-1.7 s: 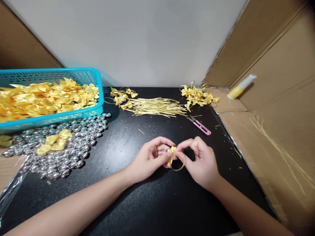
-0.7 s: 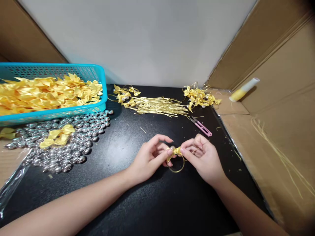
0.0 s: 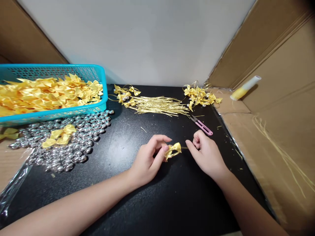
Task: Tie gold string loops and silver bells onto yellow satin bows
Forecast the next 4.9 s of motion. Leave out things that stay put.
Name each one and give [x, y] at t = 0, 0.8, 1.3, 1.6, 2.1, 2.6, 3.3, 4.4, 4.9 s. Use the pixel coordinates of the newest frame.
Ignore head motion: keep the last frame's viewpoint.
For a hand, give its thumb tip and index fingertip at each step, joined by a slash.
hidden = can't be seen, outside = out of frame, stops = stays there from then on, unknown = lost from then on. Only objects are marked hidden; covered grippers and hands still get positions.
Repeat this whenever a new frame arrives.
yellow satin bow with silver bell and gold string: [174, 150] [173, 150] [173, 149] [173, 152] [173, 151] [172, 152] [171, 154] [168, 150] [167, 154]
left hand: [167, 147]/[169, 143] [165, 148]/[166, 142] [168, 148]/[170, 141] [169, 149]/[171, 143] [173, 152]/[172, 144] [169, 148]/[167, 142] [169, 151]/[169, 146] [166, 145]/[165, 141] [163, 151]/[168, 147]
right hand: [187, 141]/[196, 146] [171, 157]/[170, 146] [181, 153]/[171, 145] [176, 152]/[174, 155] [178, 151]/[177, 155] [184, 151]/[186, 142] [175, 155]/[176, 160] [197, 139]/[195, 141] [197, 139]/[199, 149]

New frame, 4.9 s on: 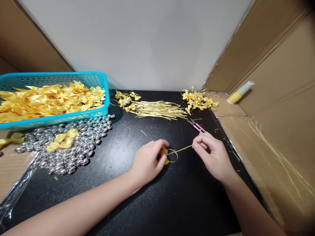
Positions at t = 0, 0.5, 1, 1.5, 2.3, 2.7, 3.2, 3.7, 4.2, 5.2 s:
yellow satin bow with silver bell and gold string: [166, 156] [165, 156] [159, 153] [144, 173] [154, 138] [167, 141] [159, 146] [161, 146] [160, 151] [164, 143]
left hand: [163, 154]/[168, 150] [170, 157]/[173, 153] [167, 154]/[165, 156] [148, 175]/[158, 176] [158, 122]/[165, 124] [167, 139]/[170, 138] [164, 134]/[165, 144] [162, 133]/[165, 139] [167, 135]/[162, 139] [162, 138]/[162, 142]
right hand: [194, 142]/[197, 151] [191, 145]/[191, 151] [191, 141]/[190, 147] [174, 152]/[175, 158] [165, 128]/[166, 135] [166, 136]/[168, 139] [164, 132]/[162, 133] [169, 131]/[164, 134] [167, 138]/[165, 138] [159, 131]/[157, 129]

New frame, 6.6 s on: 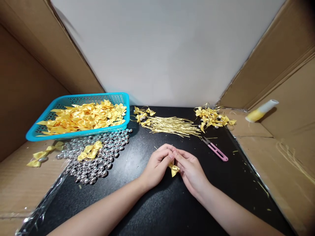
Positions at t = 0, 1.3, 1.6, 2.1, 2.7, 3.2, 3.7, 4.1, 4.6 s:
yellow satin bow with silver bell and gold string: [174, 169] [177, 171] [178, 173] [175, 161] [174, 162] [176, 163] stops
left hand: [173, 153]/[174, 167] [177, 159]/[179, 171] [179, 161]/[179, 172] [173, 154]/[175, 159] [169, 153]/[169, 153] [175, 156]/[176, 157] [175, 157]/[178, 155] [175, 160]/[175, 162] [176, 159]/[177, 161]
right hand: [174, 151]/[171, 151] [171, 153]/[175, 161] [170, 153]/[179, 164] [173, 150]/[173, 154] [178, 156]/[176, 157] [175, 158]/[173, 159] [178, 150]/[178, 153] stops

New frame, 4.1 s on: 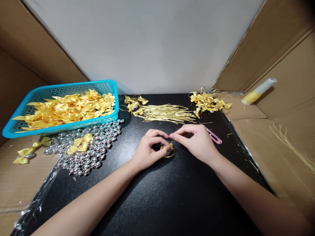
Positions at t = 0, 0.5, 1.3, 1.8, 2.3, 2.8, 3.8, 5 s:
yellow satin bow with silver bell and gold string: [169, 148] [170, 148] [167, 147] [167, 147] [168, 146] [168, 145] [166, 142] [165, 143]
left hand: [168, 147]/[169, 148] [170, 146]/[170, 148] [157, 146]/[162, 136] [167, 149]/[168, 147] [165, 147]/[165, 148] [164, 147]/[164, 147] [163, 145]/[165, 142] [163, 145]/[165, 143]
right hand: [171, 135]/[172, 139] [170, 136]/[171, 140] [172, 132]/[173, 137] [171, 140]/[171, 143] [173, 135]/[174, 139] [176, 131]/[177, 135] [173, 140]/[174, 144] [171, 145]/[173, 149]

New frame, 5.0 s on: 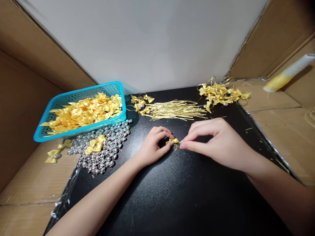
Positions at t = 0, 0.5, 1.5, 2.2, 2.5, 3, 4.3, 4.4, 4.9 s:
yellow satin bow with silver bell and gold string: [173, 142] [171, 143] [169, 146] [179, 167] [178, 166] [178, 162] [179, 162] [179, 163] [178, 160]
left hand: [172, 144]/[174, 142] [170, 147]/[176, 138] [169, 137]/[165, 139] [168, 166]/[168, 163] [184, 152]/[185, 154] [170, 137]/[177, 141] [178, 156]/[183, 155] [178, 159]/[183, 159] [178, 189]/[185, 169]
right hand: [180, 145]/[183, 150] [179, 139]/[181, 144] [187, 132]/[186, 135] [179, 154]/[180, 158] [177, 148]/[178, 152] [185, 157]/[183, 156] [195, 152]/[194, 151] [193, 154]/[192, 153] [192, 153]/[189, 154]

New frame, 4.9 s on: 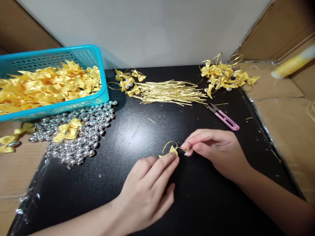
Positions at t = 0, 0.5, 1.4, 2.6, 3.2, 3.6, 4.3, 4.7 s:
left hand: [169, 182]/[178, 161] [175, 183]/[178, 154] [171, 174]/[175, 152] [167, 165]/[174, 156] [165, 166]/[174, 157] [166, 165]/[172, 157] [166, 163]/[170, 157] [164, 165]/[170, 155]
right hand: [190, 147]/[187, 147] [191, 149]/[192, 147] [204, 137]/[204, 134] [202, 125]/[201, 121] [203, 124]/[201, 121] [204, 122]/[202, 121] [210, 119]/[208, 118] [210, 118]/[209, 117]

